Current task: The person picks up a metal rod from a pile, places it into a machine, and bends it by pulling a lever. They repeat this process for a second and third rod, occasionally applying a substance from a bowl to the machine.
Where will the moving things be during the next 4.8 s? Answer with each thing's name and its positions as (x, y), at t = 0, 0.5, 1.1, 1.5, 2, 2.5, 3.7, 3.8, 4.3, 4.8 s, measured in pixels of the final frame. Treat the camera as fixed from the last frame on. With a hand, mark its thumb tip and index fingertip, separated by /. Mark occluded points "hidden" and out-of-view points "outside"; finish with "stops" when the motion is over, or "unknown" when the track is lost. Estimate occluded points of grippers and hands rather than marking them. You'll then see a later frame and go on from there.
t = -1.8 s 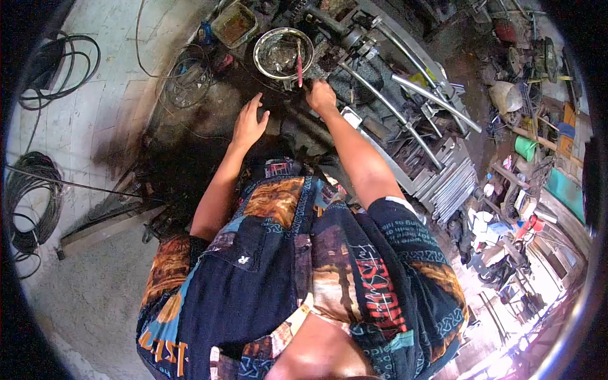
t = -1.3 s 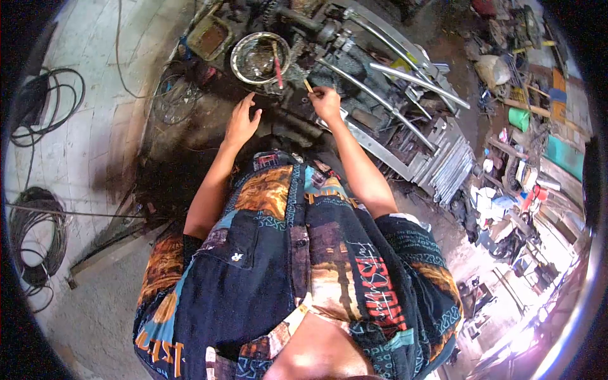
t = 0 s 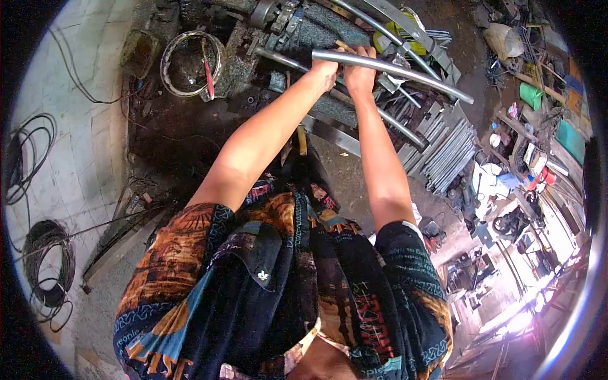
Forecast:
small wooden-handled brush: (345, 47) (344, 45) (344, 45) (345, 44) (352, 49) (355, 51) stops
right hand: (348, 55)/(350, 48) (351, 51)/(352, 46) (351, 52)/(353, 46) (353, 52)/(355, 46) (354, 63)/(367, 54) (352, 75)/(366, 58) (352, 84)/(359, 70) (358, 77)/(373, 58) (352, 86)/(363, 69) (355, 86)/(362, 62)

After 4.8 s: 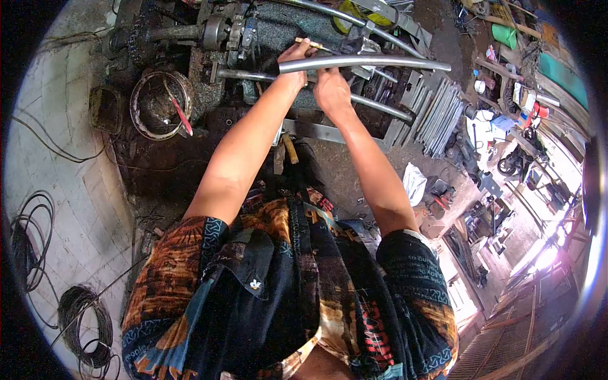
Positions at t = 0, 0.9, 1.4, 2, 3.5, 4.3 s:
small wooden-handled brush: (314, 45) (314, 44) (315, 44) (316, 44) (309, 72) (227, 145)
left hand: (308, 40)/(307, 41) (308, 38)/(307, 41) (309, 40)/(308, 41) (310, 40)/(308, 41) (281, 39)/(296, 45) (165, 147)/(178, 129)
right hand: (321, 80)/(321, 53) (321, 73)/(331, 46) (322, 73)/(334, 46) (319, 69)/(328, 43) (308, 68)/(312, 60) (236, 129)/(239, 117)

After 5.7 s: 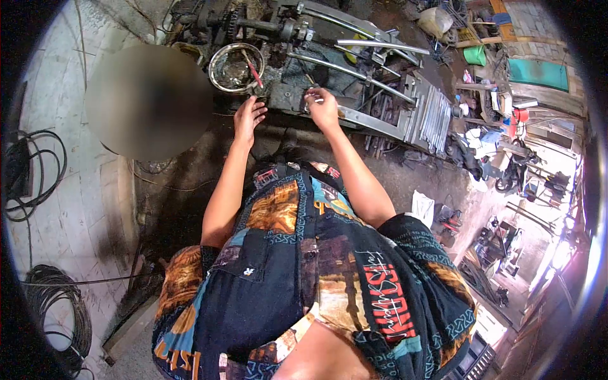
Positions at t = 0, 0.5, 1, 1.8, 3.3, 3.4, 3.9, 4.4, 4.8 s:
long steel machine lever bar: (384, 45) (384, 45) (384, 45) (384, 45) (339, 25) (335, 23) (323, 17) (321, 14) (315, 8)
yellow switch handle: hidden hidden hidden (274, 116) (273, 144) stops
left hand: (252, 97)/(257, 98) (304, 103)/(300, 111) (310, 113)/(299, 116) (288, 126)/(272, 130) (305, 42)/(301, 36) (301, 38)/(295, 34) (287, 32)/(284, 28) (289, 23)/(274, 28) (280, 18)/(266, 25)
right hand: (306, 96)/(309, 92) (341, 87)/(341, 85) (362, 89)/(358, 86) (369, 100)/(366, 99) (339, 31)/(331, 27) (337, 29)/(329, 24) (327, 26)/(317, 24) (324, 23)/(317, 18) (316, 21)/(309, 16)

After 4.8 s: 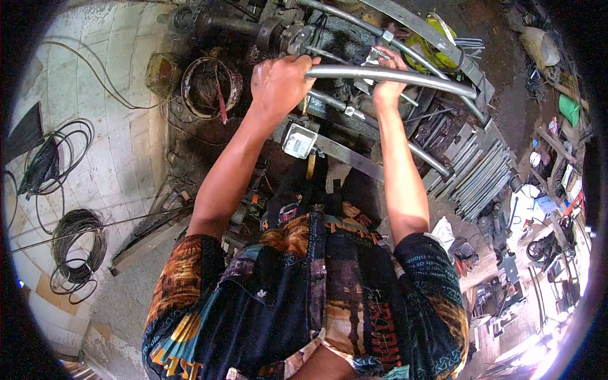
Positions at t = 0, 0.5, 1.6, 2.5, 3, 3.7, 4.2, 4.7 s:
long steel machine lever bar: (372, 73) (375, 74) (383, 74) (388, 80) (373, 70) (385, 66) (373, 75) (372, 76)
left hand: (323, 65)/(302, 70) (328, 69)/(307, 72) (316, 68)/(305, 65) (325, 62)/(309, 69) (316, 58)/(308, 73) (312, 52)/(308, 69) (306, 54)/(305, 70) (307, 54)/(307, 70)

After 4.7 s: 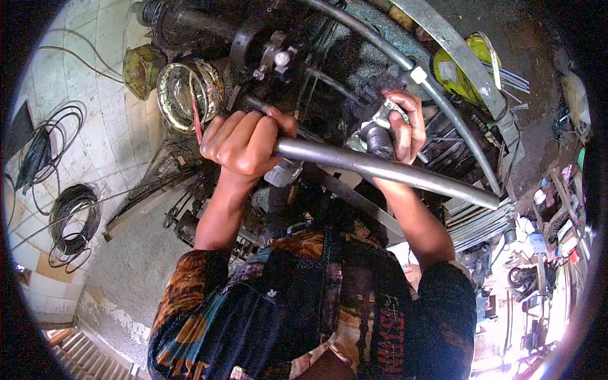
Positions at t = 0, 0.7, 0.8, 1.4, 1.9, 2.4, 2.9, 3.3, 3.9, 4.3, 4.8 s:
long steel machine lever bar: (359, 163) (356, 149) (359, 145) (383, 134) (381, 131) (380, 131) (377, 132) (381, 134) (382, 152) (377, 151) (387, 153)
left hand: (267, 106)/(262, 137) (276, 107)/(264, 131) (284, 110)/(268, 126) (282, 123)/(279, 115) (282, 116)/(282, 109) (284, 121)/(282, 113) (283, 119)/(282, 111) (284, 122)/(279, 114) (294, 143)/(290, 143) (294, 136)/(284, 145) (303, 156)/(300, 145)
right hand: (395, 115)/(386, 96) (394, 111)/(385, 96) (394, 110)/(385, 94) (394, 102)/(385, 90) (396, 103)/(389, 92) (394, 99)/(384, 87) (400, 111)/(390, 96) (405, 113)/(410, 103) (411, 110)/(408, 106) (412, 106)/(410, 103) (422, 129)/(411, 100)

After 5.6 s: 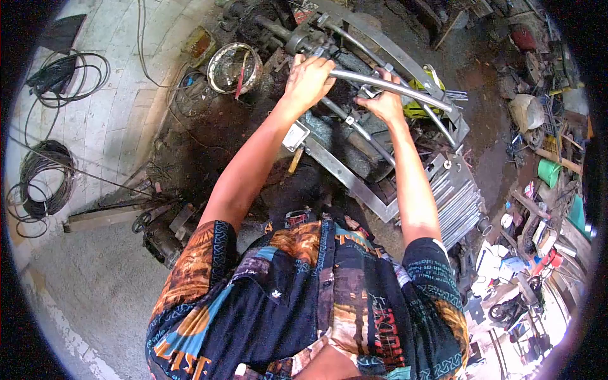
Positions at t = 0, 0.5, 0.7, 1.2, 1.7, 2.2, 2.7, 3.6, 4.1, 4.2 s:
long steel machine lever bar: (379, 84) (378, 82) (378, 82) (378, 82) (378, 82) (378, 82) (379, 82) (382, 96) stops
left hand: (332, 79)/(332, 68) (283, 132)/(275, 131) (294, 162)/(293, 166) (301, 151)/(298, 165) (307, 144)/(304, 154) (303, 140)/(297, 154) (318, 80)/(312, 55) (332, 87)/(332, 74) (331, 86)/(329, 71) (334, 86)/(327, 68)
right hand: (357, 100)/(379, 70) (356, 95)/(383, 73) (356, 93)/(382, 72) (355, 94)/(382, 72) (353, 94)/(381, 72) (354, 94)/(382, 73) (354, 95)/(382, 73) (365, 102)/(390, 80) stops

